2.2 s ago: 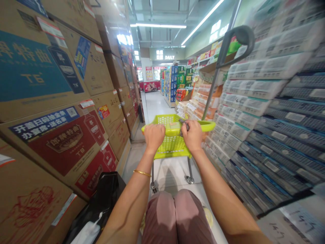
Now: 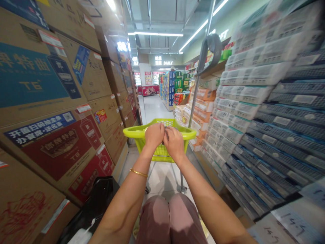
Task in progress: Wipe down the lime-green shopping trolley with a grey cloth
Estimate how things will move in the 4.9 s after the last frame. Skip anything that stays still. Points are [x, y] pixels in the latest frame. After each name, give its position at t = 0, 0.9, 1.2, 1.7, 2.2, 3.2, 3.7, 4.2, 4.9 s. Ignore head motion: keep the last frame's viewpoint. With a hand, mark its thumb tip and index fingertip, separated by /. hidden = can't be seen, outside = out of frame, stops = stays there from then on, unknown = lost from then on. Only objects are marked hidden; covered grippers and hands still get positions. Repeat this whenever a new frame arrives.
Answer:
lime-green shopping trolley: [161, 142] [161, 142] [160, 142] [161, 142] [160, 142] [159, 141] [154, 143] stops
grey cloth: [166, 131] [167, 128] [179, 131] [167, 129] [183, 130] [174, 131] [168, 136] [172, 136] [167, 135]
left hand: [162, 123]/[162, 130] [164, 128]/[163, 131] [162, 128]/[162, 131] [164, 128]/[163, 132] [165, 127]/[165, 131] [155, 127]/[156, 129] [161, 130]/[159, 132] [165, 132]/[165, 138] [163, 133]/[163, 138]
right hand: [164, 133]/[163, 131] [166, 131]/[165, 130] [179, 133]/[178, 131] [166, 133]/[166, 130] [181, 131]/[179, 129] [174, 133]/[173, 132] [168, 133]/[166, 134] [170, 134]/[169, 135] [165, 137]/[163, 136]

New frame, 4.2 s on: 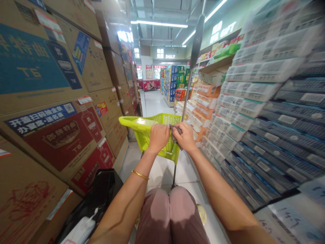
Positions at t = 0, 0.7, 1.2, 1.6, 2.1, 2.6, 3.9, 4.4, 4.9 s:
lime-green shopping trolley: [156, 137] [155, 136] [154, 136] [155, 136] [156, 136] [156, 135] [163, 137] [172, 137] [175, 138]
grey cloth: [175, 131] [170, 130] [178, 129] [173, 131] [178, 131] [176, 132] [170, 136] [164, 136] [169, 134]
left hand: [169, 126]/[167, 132] [167, 127]/[166, 132] [168, 126]/[166, 132] [166, 126]/[165, 132] [167, 126]/[165, 132] [166, 126]/[165, 132] [157, 126]/[156, 132] [160, 125]/[159, 130] [160, 129]/[157, 135]
right hand: [174, 128]/[172, 130] [168, 132]/[167, 130] [182, 124]/[180, 125] [171, 131]/[169, 130] [182, 127]/[180, 126] [178, 126]/[176, 126] [170, 129]/[168, 130] [163, 135]/[160, 131] [170, 143]/[166, 139]

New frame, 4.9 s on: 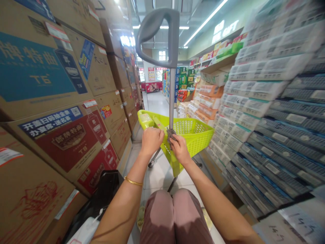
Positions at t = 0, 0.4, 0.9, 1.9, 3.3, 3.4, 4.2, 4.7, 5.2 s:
lime-green shopping trolley: [178, 140] [180, 140] [179, 140] [177, 138] [177, 141] [178, 140] [175, 144] stops
grey cloth: [171, 135] [166, 134] [165, 126] [167, 135] [161, 99] [161, 98] [152, 94] [157, 117] [155, 91]
left hand: [163, 130]/[160, 137] [162, 129]/[161, 136] [162, 130]/[162, 125] [168, 132]/[164, 130] [158, 123]/[159, 122] [160, 119]/[162, 120] [155, 120]/[158, 120] [147, 111]/[148, 106] [149, 82]/[150, 79]
right hand: [173, 144]/[169, 140] [165, 143]/[162, 139] [164, 134]/[162, 129] [187, 120]/[189, 122] [165, 91]/[166, 85] [172, 87]/[164, 84] [153, 83]/[155, 78] [155, 112]/[157, 105] [155, 77]/[155, 74]

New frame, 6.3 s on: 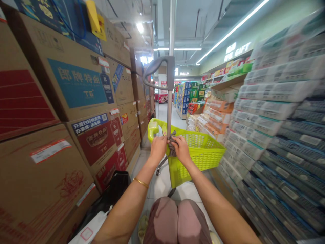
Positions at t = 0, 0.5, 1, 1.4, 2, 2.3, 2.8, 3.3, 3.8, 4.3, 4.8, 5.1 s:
lime-green shopping trolley: [185, 149] [184, 148] [184, 150] [181, 148] stops
grey cloth: [173, 144] [174, 144] [169, 142] [176, 143] [174, 144] [165, 141] [165, 143] [163, 141] [167, 146] [165, 146] [168, 156] [162, 148]
left hand: [168, 140]/[168, 139] [166, 141]/[166, 143] [165, 141]/[164, 143] [163, 139]/[163, 142] [161, 138]/[161, 141] [161, 138]/[160, 141] [156, 139]/[156, 133] [155, 146]/[160, 147] [156, 147]/[161, 150] [160, 147]/[163, 149] stops
right hand: [173, 141]/[169, 138] [176, 146]/[173, 141] [168, 143]/[168, 138] [177, 146]/[175, 142] [175, 146]/[173, 142] [166, 144]/[164, 140] [165, 144]/[163, 140] [163, 148]/[160, 144] [162, 152]/[160, 150] [164, 152]/[161, 148] [166, 160]/[163, 158] [164, 151]/[161, 148]

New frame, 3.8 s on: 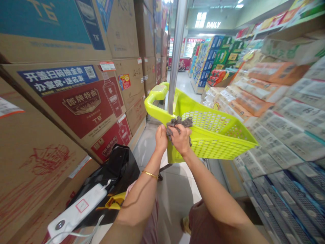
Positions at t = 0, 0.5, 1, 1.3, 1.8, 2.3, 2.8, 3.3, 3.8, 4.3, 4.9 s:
grey cloth: [179, 125] [176, 125] [178, 137] [171, 126] [176, 136] [173, 125] [176, 138] [175, 129] [178, 129] [174, 137] [177, 129]
left hand: [163, 125]/[169, 129] [169, 125]/[173, 128] [168, 124]/[172, 126] [167, 123]/[171, 126] [165, 122]/[169, 125] [168, 123]/[169, 124] [165, 121]/[169, 124] [167, 123]/[169, 125] [165, 121]/[168, 123] [163, 121]/[168, 124] [171, 133]/[173, 137]
right hand: [171, 132]/[168, 128] [174, 132]/[170, 126] [174, 141]/[170, 138] [174, 131]/[169, 126] [172, 141]/[167, 139] [173, 129]/[169, 124] [171, 141]/[167, 139] [172, 133]/[168, 129] [172, 135]/[167, 132] [171, 141]/[167, 138] [174, 134]/[171, 131]

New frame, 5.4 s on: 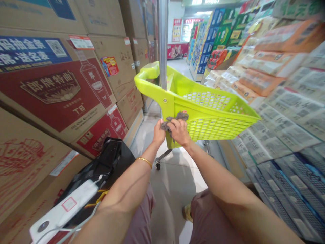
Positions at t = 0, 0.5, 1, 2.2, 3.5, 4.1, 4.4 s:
grey cloth: [174, 121] [173, 124] [170, 111] [172, 126] [169, 120] [171, 114] [172, 126]
right hand: [169, 127]/[166, 124] [167, 132]/[164, 130] [165, 119]/[163, 114] [165, 134]/[162, 133] [165, 128]/[162, 125] [166, 124]/[162, 120] [165, 134]/[162, 133]

